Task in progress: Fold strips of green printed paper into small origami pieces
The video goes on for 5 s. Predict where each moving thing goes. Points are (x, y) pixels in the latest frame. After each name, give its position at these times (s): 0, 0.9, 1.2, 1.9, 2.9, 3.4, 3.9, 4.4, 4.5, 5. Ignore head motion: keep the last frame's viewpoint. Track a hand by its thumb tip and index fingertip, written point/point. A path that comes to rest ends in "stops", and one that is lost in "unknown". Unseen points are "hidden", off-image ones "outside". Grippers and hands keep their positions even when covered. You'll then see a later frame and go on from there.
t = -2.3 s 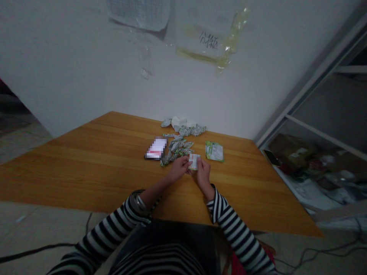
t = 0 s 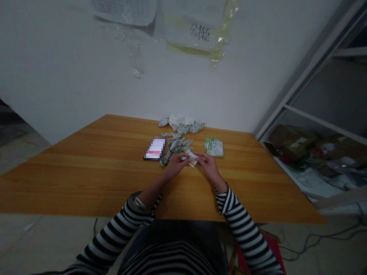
left hand: (193, 159)/(192, 160) (189, 156)/(189, 159) (189, 156)/(190, 159) (188, 155)/(189, 157) (188, 154)/(187, 154) (187, 154)/(186, 153) (191, 156)/(185, 144) (191, 157)/(189, 157) (192, 159)/(189, 157) (191, 162)/(189, 158)
right hand: (196, 159)/(194, 154) (195, 158)/(194, 155) (195, 158)/(195, 158) (195, 157)/(192, 156) (194, 158)/(190, 158) (193, 158)/(190, 159) (192, 160)/(191, 164) stops

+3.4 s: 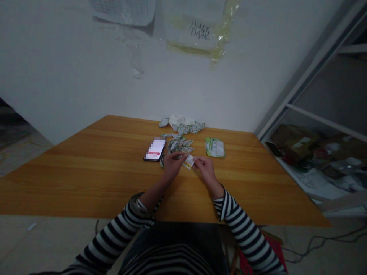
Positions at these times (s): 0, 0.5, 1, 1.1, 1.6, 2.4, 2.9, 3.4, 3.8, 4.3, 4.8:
folded green and white printed paper: (189, 161) (190, 163) (190, 163) (190, 163) (189, 163) (195, 160) (186, 159) (189, 159) (197, 155) stops
left hand: (188, 155)/(187, 154) (191, 157)/(186, 144) (192, 158)/(189, 158) (192, 159)/(190, 158) (192, 163)/(190, 159) (193, 160)/(195, 163) (185, 155)/(187, 158) (188, 156)/(189, 153) (192, 160)/(192, 159) (191, 158)/(189, 159) (191, 156)/(188, 158)
right hand: (194, 159)/(191, 160) (192, 160)/(192, 165) (194, 160)/(192, 165) (194, 160)/(193, 165) (193, 162)/(193, 166) (195, 163)/(195, 166) (184, 173)/(183, 161) (190, 167)/(187, 163) (196, 158)/(195, 159) (195, 158)/(195, 160) (196, 155)/(199, 160)

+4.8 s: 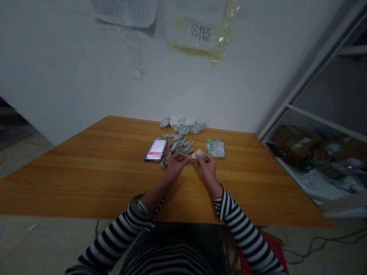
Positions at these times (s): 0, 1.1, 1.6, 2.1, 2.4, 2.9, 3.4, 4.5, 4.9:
folded green and white printed paper: (197, 154) (197, 157) (194, 159) (195, 165) (195, 162) (195, 155) (195, 156) (198, 163) (191, 158)
left hand: (192, 157)/(189, 158) (195, 161)/(195, 163) (189, 155)/(188, 153) (191, 156)/(190, 152) (194, 164)/(195, 159) (193, 159)/(192, 158) (194, 158)/(189, 157) (197, 163)/(195, 168) (191, 158)/(189, 159)
right hand: (197, 155)/(200, 161) (194, 158)/(197, 152) (191, 161)/(193, 149) (192, 166)/(192, 165) (197, 161)/(195, 159) (197, 159)/(198, 159) (198, 155)/(200, 152) (196, 159)/(193, 156) (197, 158)/(194, 156)

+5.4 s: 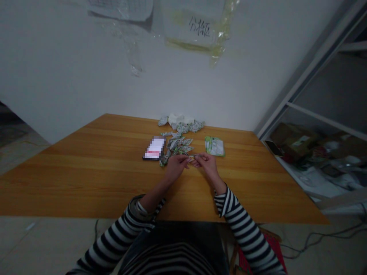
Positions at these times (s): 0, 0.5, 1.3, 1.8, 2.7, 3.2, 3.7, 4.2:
left hand: (191, 160)/(191, 161) (192, 158)/(191, 157) (193, 157)/(188, 160) (192, 156)/(187, 152) (192, 156)/(192, 155) (190, 155)/(191, 154) (189, 155)/(192, 151) (197, 163)/(200, 157)

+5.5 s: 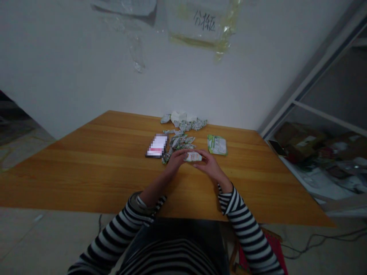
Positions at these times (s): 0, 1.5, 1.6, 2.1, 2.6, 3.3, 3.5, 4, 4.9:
left hand: (189, 153)/(193, 151) (199, 167)/(200, 153) (198, 166)/(200, 153) (197, 166)/(202, 155) (195, 157)/(200, 153) (188, 150)/(187, 141) (190, 151)/(193, 146) (193, 156)/(193, 148) (197, 158)/(203, 163)
right hand: (194, 165)/(194, 151) (202, 162)/(201, 158) (201, 163)/(200, 159) (204, 160)/(201, 158) (202, 158)/(202, 158) (200, 154)/(200, 149) (202, 154)/(201, 152) (197, 158)/(196, 152) (198, 157)/(203, 161)

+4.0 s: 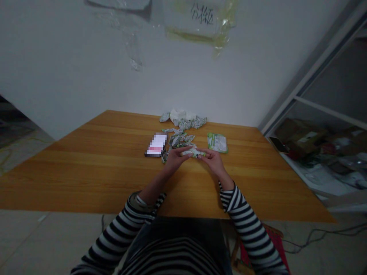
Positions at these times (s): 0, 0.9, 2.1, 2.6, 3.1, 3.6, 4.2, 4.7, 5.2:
left hand: (193, 155)/(193, 147) (197, 157)/(203, 162) (194, 157)/(196, 147) (193, 151)/(193, 146) (191, 150)/(192, 151) (192, 153)/(192, 146) (192, 162)/(197, 151) (195, 160)/(198, 151) (195, 157)/(194, 159)
right hand: (197, 156)/(196, 150) (198, 155)/(203, 159) (197, 156)/(194, 158) (194, 156)/(196, 155) stops

